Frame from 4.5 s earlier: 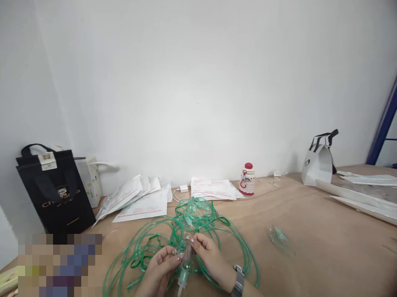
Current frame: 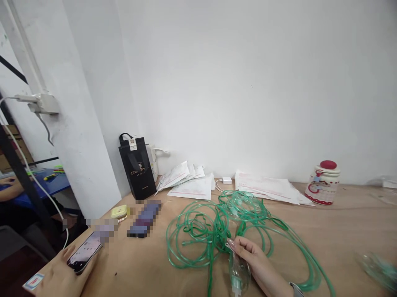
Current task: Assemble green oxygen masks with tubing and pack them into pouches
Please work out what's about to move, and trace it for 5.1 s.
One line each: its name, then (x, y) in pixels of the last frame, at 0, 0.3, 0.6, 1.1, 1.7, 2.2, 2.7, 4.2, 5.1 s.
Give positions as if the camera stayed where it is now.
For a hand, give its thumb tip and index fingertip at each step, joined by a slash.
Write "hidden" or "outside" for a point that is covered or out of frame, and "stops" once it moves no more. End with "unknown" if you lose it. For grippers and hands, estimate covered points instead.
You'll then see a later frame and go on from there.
clear green oxygen mask with metal nose clip: (238, 271) (236, 261) (239, 257) (237, 265) (239, 266) (242, 268) (234, 264) (236, 256) (231, 255)
right hand: (229, 241)/(239, 256) (238, 237)/(242, 248) (242, 234)/(244, 244) (236, 241)/(241, 249) (236, 248)/(245, 250) (238, 247)/(247, 249) (237, 240)/(235, 251) (240, 235)/(234, 245) (236, 239)/(241, 253)

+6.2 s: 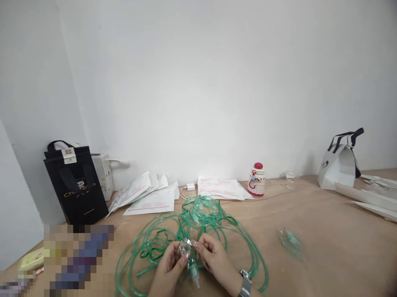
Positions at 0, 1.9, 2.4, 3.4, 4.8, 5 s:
clear green oxygen mask with metal nose clip: (190, 261) (192, 265) (190, 273) (189, 265) (192, 267) (192, 265)
right hand: (194, 240)/(201, 252) (193, 250)/(202, 257) (192, 251)/(202, 255) (198, 238)/(196, 247) (195, 246)/(202, 255) (196, 241)/(201, 253)

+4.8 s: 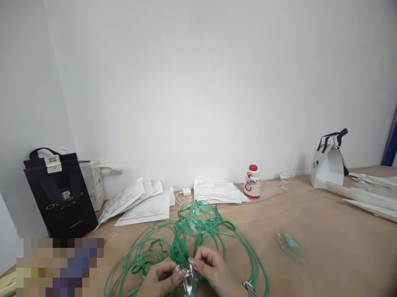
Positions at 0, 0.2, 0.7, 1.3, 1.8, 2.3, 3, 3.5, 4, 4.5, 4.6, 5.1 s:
clear green oxygen mask with metal nose clip: (189, 283) (189, 281) (185, 287) (186, 286) (186, 288) (189, 285) (190, 289) (192, 285) (191, 289) outside outside outside
left hand: (184, 273)/(182, 284) (184, 268)/(182, 279) (184, 267)/(174, 282) (183, 266)/(178, 277) (182, 266)/(178, 279) (184, 266)/(182, 277) (184, 269)/(182, 283) (175, 253)/(185, 272) (179, 258)/(175, 278) (185, 260)/(173, 281) (184, 261)/(173, 281) (185, 268)/(175, 286)
right hand: (191, 259)/(199, 268) (193, 254)/(198, 266) (191, 254)/(193, 271) (190, 257)/(194, 270) (187, 263)/(192, 272) (189, 261)/(194, 270) (188, 259)/(193, 272) (191, 259)/(195, 271) (190, 264)/(199, 272) (190, 277)/(204, 276) (190, 277)/(204, 276) (188, 283)/(202, 281)

